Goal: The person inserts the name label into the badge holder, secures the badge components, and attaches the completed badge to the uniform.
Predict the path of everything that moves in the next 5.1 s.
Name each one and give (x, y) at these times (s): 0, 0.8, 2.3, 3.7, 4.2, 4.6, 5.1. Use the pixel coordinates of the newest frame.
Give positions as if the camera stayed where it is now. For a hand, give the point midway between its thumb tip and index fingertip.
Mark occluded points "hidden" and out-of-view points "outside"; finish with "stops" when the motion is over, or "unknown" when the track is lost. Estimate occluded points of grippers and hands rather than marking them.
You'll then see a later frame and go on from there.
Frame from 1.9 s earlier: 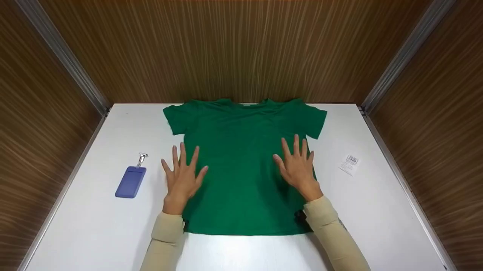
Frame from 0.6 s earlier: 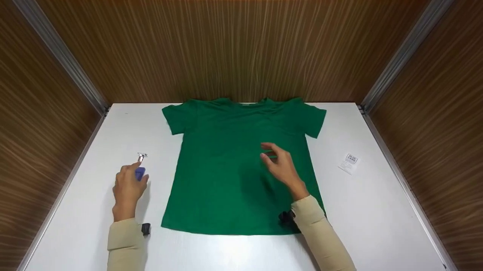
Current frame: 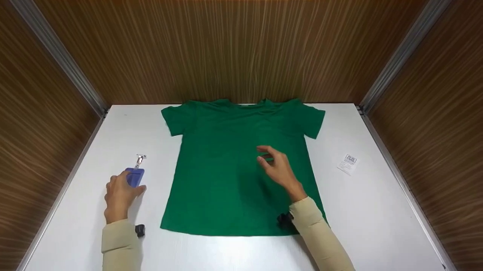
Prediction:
blue badge holder: (131, 181) (131, 181) (147, 168) (206, 158) (219, 158) (225, 159) (230, 162)
metal badge clip with clear strap: (140, 160) (139, 159) (162, 145) (227, 143) (242, 146) (249, 152) (255, 160)
left hand: (141, 178) (133, 182) (144, 165) (205, 154) (219, 154) (225, 156) (230, 159)

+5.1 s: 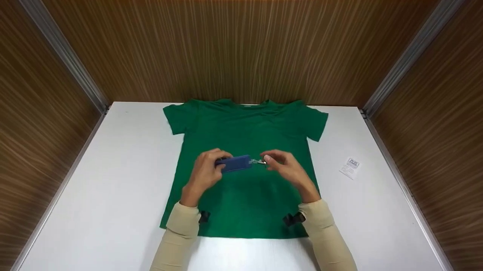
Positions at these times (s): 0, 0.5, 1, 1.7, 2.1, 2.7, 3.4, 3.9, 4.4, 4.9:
blue badge holder: (233, 163) (238, 164) (240, 168) (242, 164) (240, 165) (241, 166) (243, 163) (241, 168) (240, 172) (238, 173)
metal badge clip with clear strap: (258, 162) (260, 165) (264, 177) (263, 172) (258, 171) (260, 170) (258, 168) (254, 170) (253, 172) (250, 171)
left hand: (232, 160) (238, 162) (240, 162) (238, 160) (237, 161) (237, 163) (247, 168) (253, 167) stops
right hand: (267, 155) (263, 161) (260, 165) (259, 163) (261, 169) (264, 169) (262, 169) (260, 169) (256, 171) (254, 170)

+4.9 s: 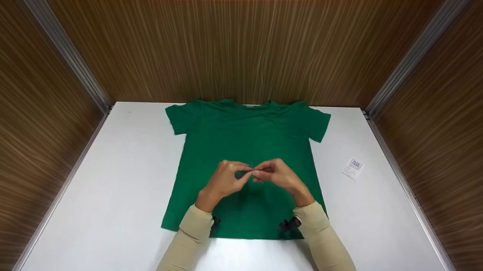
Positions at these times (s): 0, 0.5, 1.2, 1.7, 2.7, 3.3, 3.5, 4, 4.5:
blue badge holder: (240, 174) hidden hidden hidden hidden (243, 187) (243, 185) (247, 179) (249, 176)

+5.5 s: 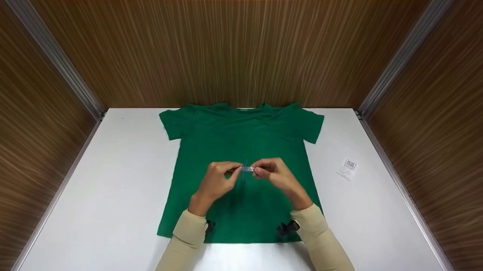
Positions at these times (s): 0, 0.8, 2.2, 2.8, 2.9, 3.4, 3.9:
blue badge holder: (243, 179) (246, 174) (245, 177) (244, 175) (244, 173) (243, 168) (242, 167)
metal badge clip with clear strap: (249, 169) (250, 168) (250, 170) (251, 168) (252, 168) (259, 162) (260, 162)
right hand: (256, 168) (257, 167) (257, 168) (257, 167) (259, 166) (265, 160) (266, 160)

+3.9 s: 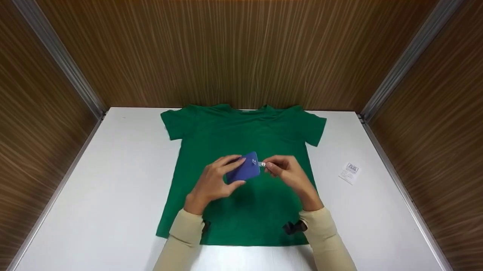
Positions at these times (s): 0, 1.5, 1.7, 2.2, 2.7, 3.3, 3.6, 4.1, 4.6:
metal badge clip with clear strap: (262, 164) (266, 164) (269, 164) (271, 161) (277, 157) stops
right hand: (268, 162) (274, 163) (276, 162) (279, 159) (285, 155) stops

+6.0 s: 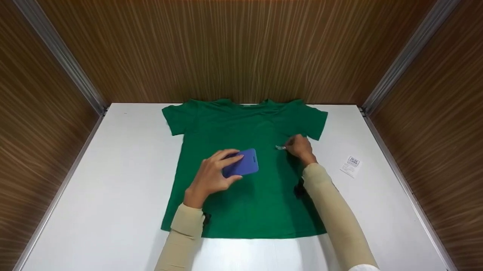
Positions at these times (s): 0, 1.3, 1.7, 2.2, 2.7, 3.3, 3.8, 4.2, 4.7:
right hand: (290, 144) (288, 142) (285, 143) (281, 147) (276, 152) (269, 156) (265, 155) (263, 158) (261, 158)

